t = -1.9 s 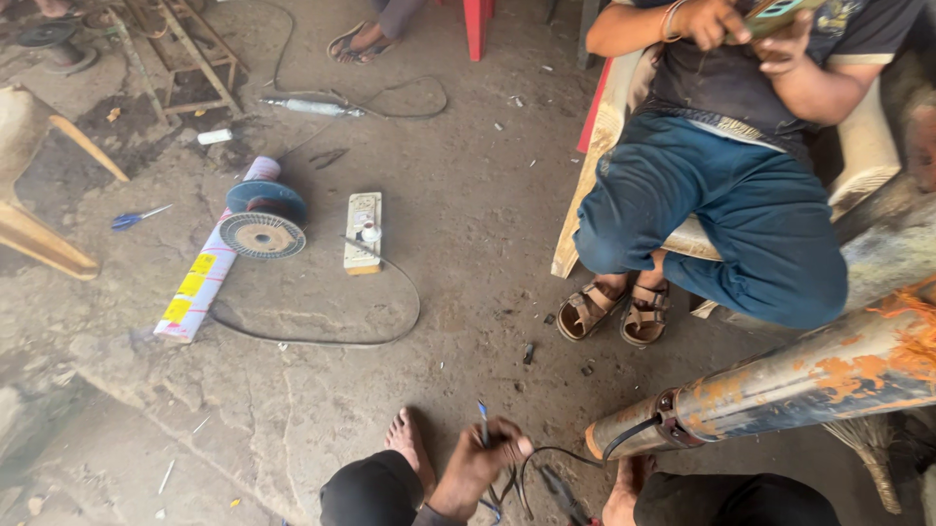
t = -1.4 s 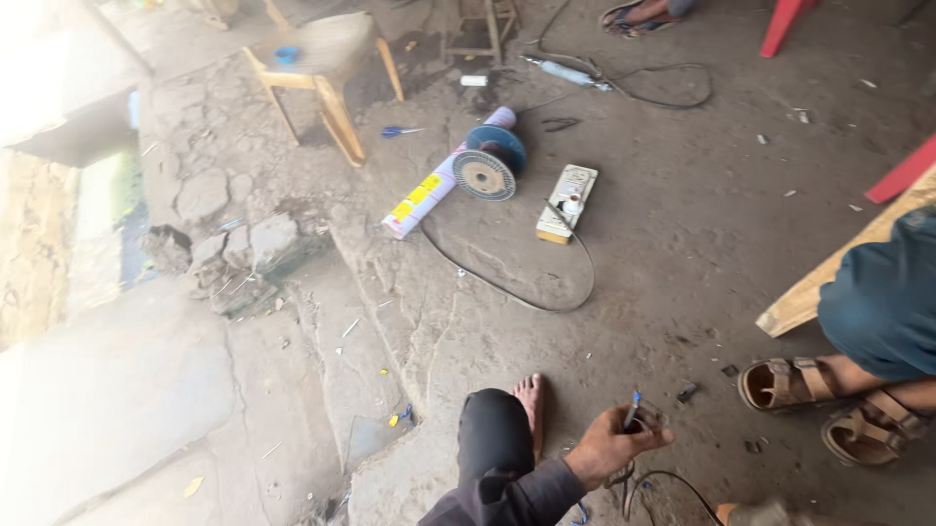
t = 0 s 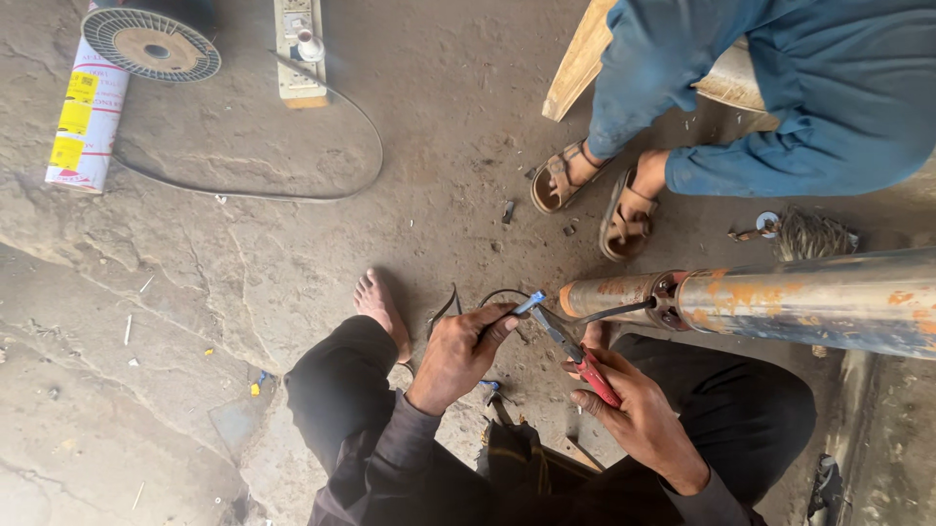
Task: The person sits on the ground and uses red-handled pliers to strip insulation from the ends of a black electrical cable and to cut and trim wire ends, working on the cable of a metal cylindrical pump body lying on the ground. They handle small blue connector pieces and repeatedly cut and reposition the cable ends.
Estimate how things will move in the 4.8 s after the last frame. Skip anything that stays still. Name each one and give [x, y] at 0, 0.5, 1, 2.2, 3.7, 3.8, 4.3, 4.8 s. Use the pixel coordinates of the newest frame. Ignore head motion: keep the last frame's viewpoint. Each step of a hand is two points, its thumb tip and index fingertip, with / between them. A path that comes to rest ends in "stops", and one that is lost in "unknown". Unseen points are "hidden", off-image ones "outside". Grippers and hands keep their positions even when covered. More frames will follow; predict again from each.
red-handled pliers: [581, 359] [586, 356] [588, 359] [581, 341] [563, 346] [563, 346] [564, 350] [556, 363]
black cable with blue tip: [494, 294] [492, 297] [490, 288] [515, 333] [537, 345] [537, 345] [538, 346] [524, 318]
left hand: [516, 322]/[515, 307] [522, 326]/[522, 309] [518, 328]/[518, 312] [499, 285]/[516, 302] [529, 300]/[538, 315] [529, 300]/[537, 316] [529, 305]/[537, 316] [546, 315]/[546, 310]
right hand: [575, 399]/[570, 367] [581, 395]/[580, 372] [583, 393]/[608, 348] [563, 369]/[563, 339] [541, 370]/[550, 344] [542, 369]/[552, 344] [550, 367]/[555, 348] [538, 380]/[547, 363]

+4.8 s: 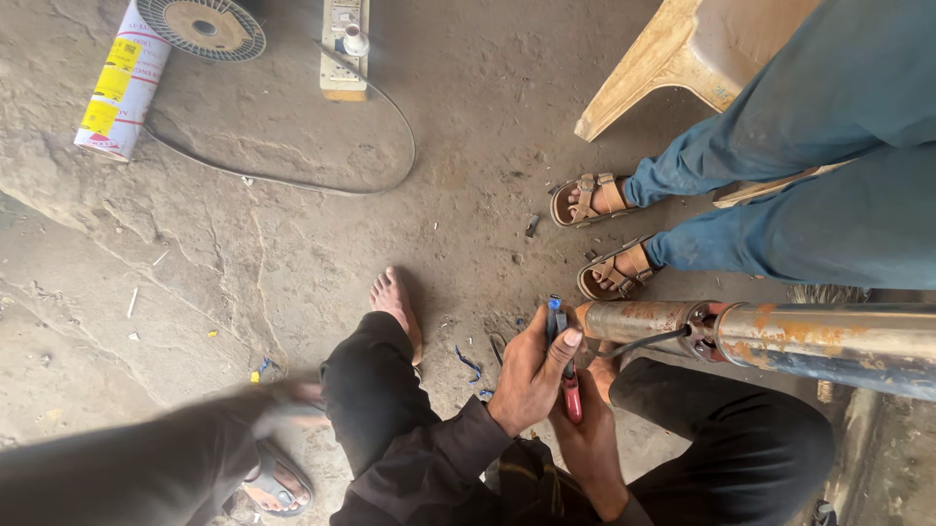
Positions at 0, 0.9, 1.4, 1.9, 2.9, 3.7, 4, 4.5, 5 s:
red-handled pliers: [570, 380] [574, 420] [581, 427] [580, 385] [542, 379] [617, 338] [607, 344] [601, 343] [599, 343]
black cable with blue tip: [551, 330] [541, 272] [558, 302] [573, 305] [543, 321] [541, 327] [542, 335] [560, 320] [561, 320]
left hand: [577, 330]/[572, 325] [558, 284]/[534, 299] [567, 288]/[553, 295] [576, 306]/[587, 301] [483, 259]/[513, 274] [549, 272]/[562, 269] [549, 279]/[569, 265] [558, 287]/[572, 277] [563, 288]/[572, 276]
right hand: [551, 396]/[561, 379] [560, 467]/[562, 474] [562, 473]/[560, 478] [561, 406]/[565, 414] [515, 398]/[515, 370] [598, 370]/[600, 346] [591, 367]/[604, 338] [583, 365]/[599, 344] [580, 366]/[595, 348]

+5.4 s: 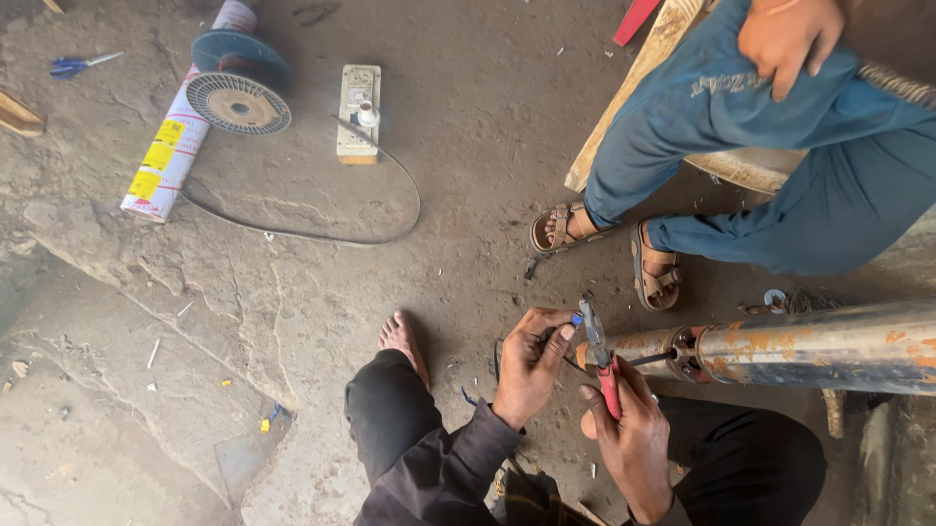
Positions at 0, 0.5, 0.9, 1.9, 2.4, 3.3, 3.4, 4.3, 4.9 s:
red-handled pliers: [604, 365] [612, 379] [618, 383] [610, 422] [590, 399] [603, 372] [607, 373] stops
black cable with blue tip: [565, 358] [565, 356] [567, 355] [555, 355] [531, 355] [543, 348] [546, 344] stops
left hand: [570, 331]/[576, 319] [563, 329]/[569, 318] [567, 334]/[570, 323] [532, 327]/[543, 311] [509, 306]/[508, 284] [546, 327]/[548, 298] [549, 330]/[553, 300] [548, 335]/[557, 303] [543, 337]/[556, 304]
right hand: [586, 390]/[601, 364] [602, 405]/[618, 377] [609, 411]/[625, 383] [594, 448]/[583, 451] [584, 426]/[580, 431] [596, 405]/[595, 373] [600, 407]/[598, 378] [605, 407]/[606, 392] [607, 406]/[610, 392]

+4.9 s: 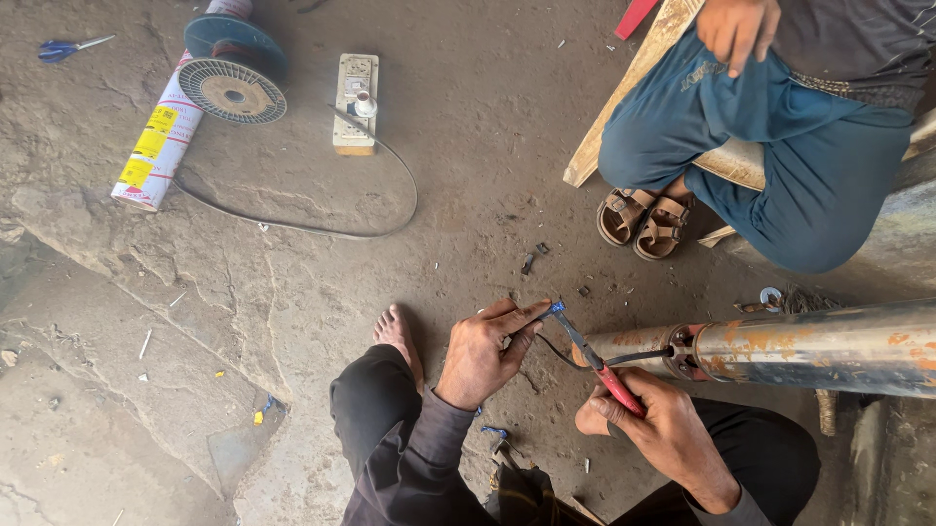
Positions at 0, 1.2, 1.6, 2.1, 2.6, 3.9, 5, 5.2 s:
red-handled pliers: [603, 371] [606, 461] [580, 394] [583, 390] [578, 393] [583, 347] stops
black cable with blue tip: [540, 336] [511, 318] [517, 350] [524, 330] [556, 351] [508, 322] [514, 335] [514, 336]
left hand: [535, 332]/[549, 299] [457, 272]/[463, 297] [509, 293]/[497, 317] [523, 297]/[501, 325] [535, 307]/[505, 325] [570, 340]/[549, 345] [575, 349]/[557, 351] [575, 352]/[556, 352]
right hand: [598, 402]/[601, 388] [576, 480]/[590, 461] [581, 430]/[576, 396] [581, 420]/[575, 412] [567, 424]/[565, 404] [583, 368]/[591, 348] [587, 381]/[592, 360] [584, 382]/[588, 358]

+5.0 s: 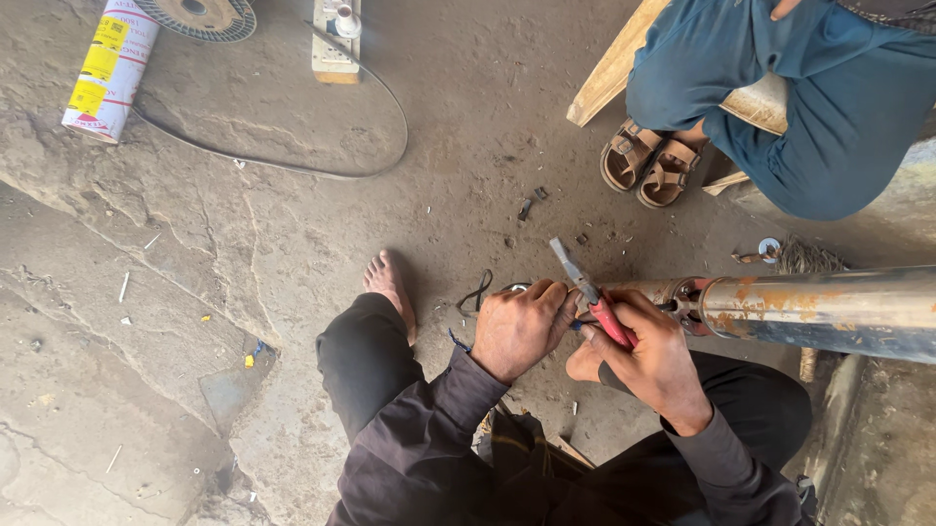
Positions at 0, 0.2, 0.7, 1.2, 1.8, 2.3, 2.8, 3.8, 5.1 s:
red-handled pliers: [597, 301] [591, 304] [596, 299] [590, 298] [586, 309] [563, 316] [509, 305] [557, 324] [582, 325]
black cable with blue tip: [515, 285] [515, 286] [515, 282] [517, 272] [522, 274] [516, 283] [529, 273] [513, 281] [550, 335]
left hand: [578, 301]/[558, 302] [577, 303]/[558, 303] [581, 305]/[562, 306] [579, 310]/[553, 316] [579, 323]/[563, 313] [562, 337]/[540, 317] [527, 323]/[515, 305] [552, 346]/[532, 324] [557, 296]/[561, 329]
right hand: [588, 332]/[595, 311] [586, 334]/[591, 310] [586, 332]/[595, 325] [583, 330]/[575, 318] [579, 340]/[585, 329] [556, 345]/[563, 344] [511, 340]/[508, 324] [547, 359]/[559, 355] [553, 358]/[565, 341]

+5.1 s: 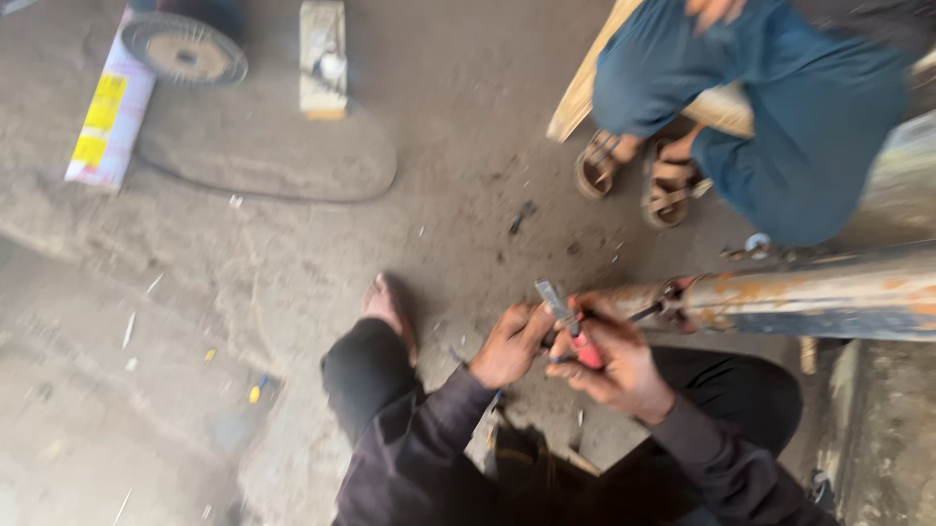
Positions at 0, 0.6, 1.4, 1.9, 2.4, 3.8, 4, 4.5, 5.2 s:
red-handled pliers: [575, 333] [569, 280] [593, 274] [570, 278] [580, 274] [603, 333] [606, 332] [614, 332] [619, 361]
black cable with blue tip: [546, 345] [530, 300] [535, 319] [527, 318] [529, 313] [547, 330] [547, 325] [550, 314] [562, 330]
left hand: [549, 306]/[557, 339] [520, 314]/[525, 331] [557, 318]/[569, 319] [535, 318]/[547, 328] [535, 312]/[547, 321] [519, 289]/[532, 313] [525, 290]/[539, 316] [540, 291]/[550, 302] [547, 300]/[561, 271]
right hand: [549, 368]/[560, 349] [534, 321]/[556, 313] [566, 318]/[572, 305] [539, 323]/[561, 315] [550, 313]/[555, 299] [607, 366]/[598, 333] [607, 363]/[603, 335] [608, 363]/[620, 336] [640, 384]/[616, 394]

